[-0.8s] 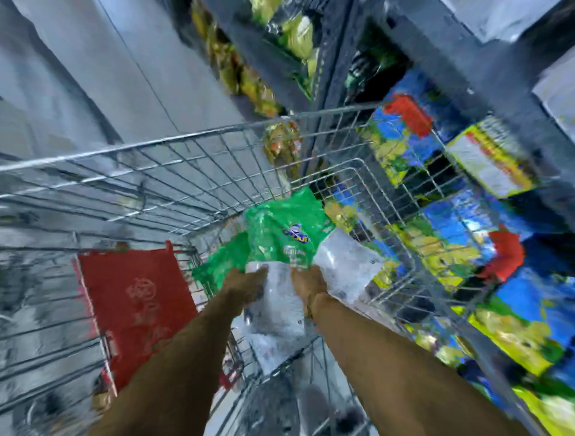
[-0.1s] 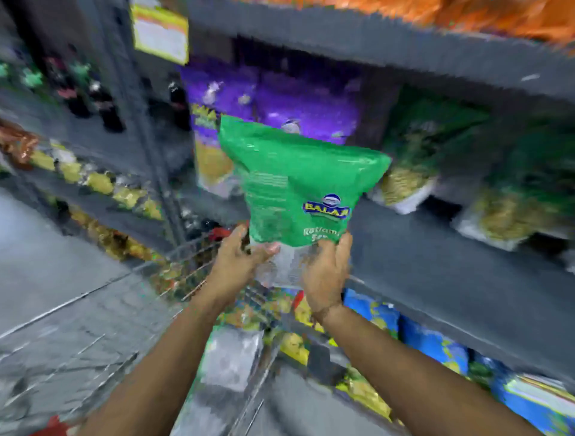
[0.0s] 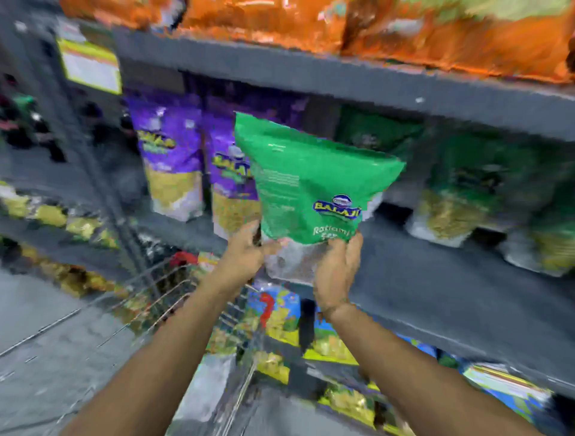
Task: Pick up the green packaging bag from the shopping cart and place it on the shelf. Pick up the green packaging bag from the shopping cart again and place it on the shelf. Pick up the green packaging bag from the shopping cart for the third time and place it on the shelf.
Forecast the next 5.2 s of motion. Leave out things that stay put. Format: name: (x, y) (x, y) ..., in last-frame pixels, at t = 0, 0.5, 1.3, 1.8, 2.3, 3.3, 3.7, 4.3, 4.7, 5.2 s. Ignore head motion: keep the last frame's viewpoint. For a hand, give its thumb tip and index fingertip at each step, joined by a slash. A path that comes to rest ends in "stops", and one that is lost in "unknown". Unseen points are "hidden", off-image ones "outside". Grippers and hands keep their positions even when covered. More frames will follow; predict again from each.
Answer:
green Balaji Ratlami Sev bag: (307, 200) (349, 204) (355, 200) (346, 207) stops
green Balaji Ratlami Sev bag: (203, 387) (203, 387) (203, 387) (203, 387) (173, 378) (445, 247) (510, 235) (503, 239) (511, 246) (511, 246)
left hand: (285, 245)/(285, 224) (312, 206)/(327, 215) (328, 211)/(330, 220) (182, 287)/(201, 288) (171, 396)/(179, 405) (410, 267)/(392, 251) (460, 248)/(461, 271) (493, 259)/(454, 246) (367, 268)/(367, 280) outside
right hand: (334, 240)/(332, 226) (364, 236)/(370, 251) (382, 231)/(366, 233) (225, 279)/(218, 283) (185, 363)/(188, 362) (483, 294)/(482, 274) (501, 269)/(507, 262) (515, 266)/(492, 258) (441, 298)/(422, 300) (113, 432)/(130, 427)

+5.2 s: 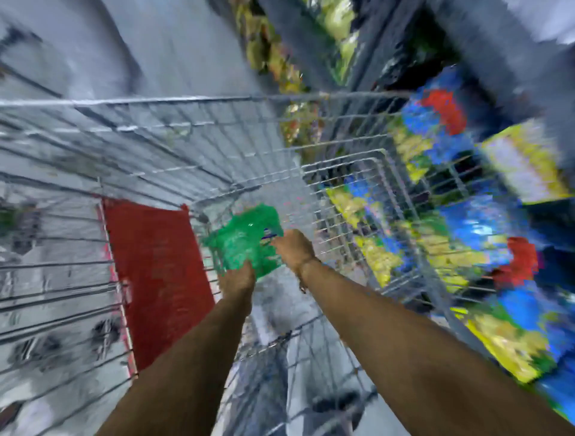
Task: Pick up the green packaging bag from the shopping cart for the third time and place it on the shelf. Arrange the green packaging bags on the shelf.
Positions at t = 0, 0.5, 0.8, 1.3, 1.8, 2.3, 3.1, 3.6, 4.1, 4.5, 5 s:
green Balaji Ratlami Sev bag: (256, 261) (286, 231) (456, 164) hidden hidden hidden hidden hidden hidden hidden hidden
left hand: (249, 262)/(241, 269) (285, 235)/(271, 233) (436, 196)/(408, 171) unknown
right hand: (269, 238)/(278, 241) (319, 239)/(324, 236) (484, 222)/(483, 205) unknown

